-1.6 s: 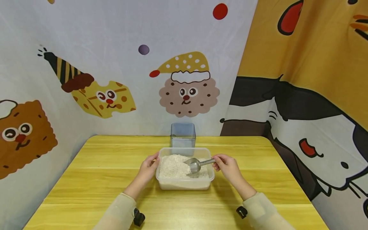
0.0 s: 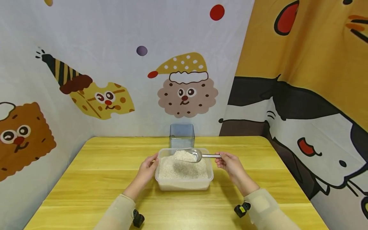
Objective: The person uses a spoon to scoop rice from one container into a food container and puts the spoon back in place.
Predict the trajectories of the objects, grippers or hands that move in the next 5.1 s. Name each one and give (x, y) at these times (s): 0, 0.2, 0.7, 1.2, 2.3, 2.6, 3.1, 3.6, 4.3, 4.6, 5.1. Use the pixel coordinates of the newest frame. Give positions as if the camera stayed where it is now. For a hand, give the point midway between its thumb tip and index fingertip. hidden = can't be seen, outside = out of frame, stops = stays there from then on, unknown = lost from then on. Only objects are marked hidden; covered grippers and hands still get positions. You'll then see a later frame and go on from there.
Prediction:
metal scoop: (197, 155) (198, 153) (201, 141) (205, 132) (204, 126) (204, 127) (201, 125) (200, 127) (200, 137) (201, 140) (200, 152)
right hand: (219, 154) (221, 152) (223, 141) (227, 131) (226, 122) (222, 121) (215, 122) (219, 123) (223, 137) (224, 140) (222, 147)

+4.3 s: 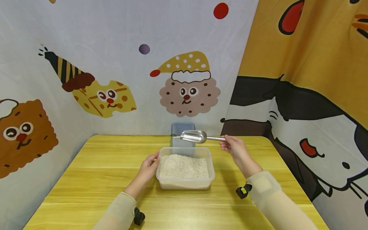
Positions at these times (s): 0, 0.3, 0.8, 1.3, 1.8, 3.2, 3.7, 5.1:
metal scoop: (202, 137) (203, 139) (202, 151) (203, 158) (204, 162) (199, 170) (198, 170) (199, 162)
right hand: (224, 137) (226, 139) (224, 147) (219, 155) (217, 159) (216, 161) (216, 161) (222, 160)

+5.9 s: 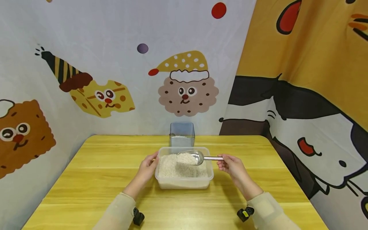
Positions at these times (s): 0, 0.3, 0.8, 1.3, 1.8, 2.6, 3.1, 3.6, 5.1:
metal scoop: (198, 158) (200, 153) (204, 138) (205, 130) (205, 130) (205, 129) (203, 128) (200, 126) (197, 150)
right hand: (223, 157) (224, 153) (228, 139) (228, 129) (228, 126) (227, 124) (223, 121) (215, 123) (220, 144)

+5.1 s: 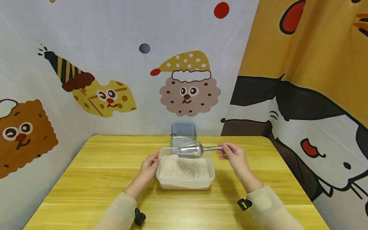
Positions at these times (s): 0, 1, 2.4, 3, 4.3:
metal scoop: (198, 150) (186, 155) (183, 164) (190, 160) (200, 156)
right hand: (222, 145) (203, 152) (202, 158) (214, 155) (224, 154)

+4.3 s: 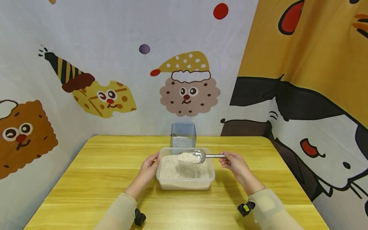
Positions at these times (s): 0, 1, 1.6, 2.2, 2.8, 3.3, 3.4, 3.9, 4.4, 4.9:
metal scoop: (200, 156) (208, 135) (211, 131) (209, 130) (205, 128) (202, 130) (202, 134) (200, 154) (199, 159) (196, 166)
right hand: (224, 154) (232, 135) (234, 128) (231, 124) (223, 122) (224, 125) (225, 127) (220, 145) (220, 153) (215, 159)

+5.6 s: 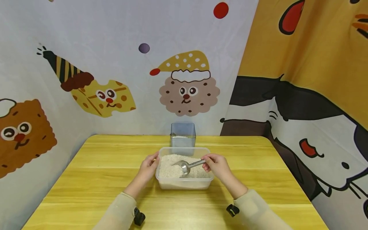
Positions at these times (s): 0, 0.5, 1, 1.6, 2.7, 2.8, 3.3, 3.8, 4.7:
metal scoop: (187, 167) (186, 167) (190, 163) (195, 159) (202, 139) (203, 135) (206, 130) (207, 127) (204, 123)
right hand: (204, 159) (205, 158) (212, 156) (218, 156) (225, 137) (226, 134) (228, 127) (230, 123) (220, 117)

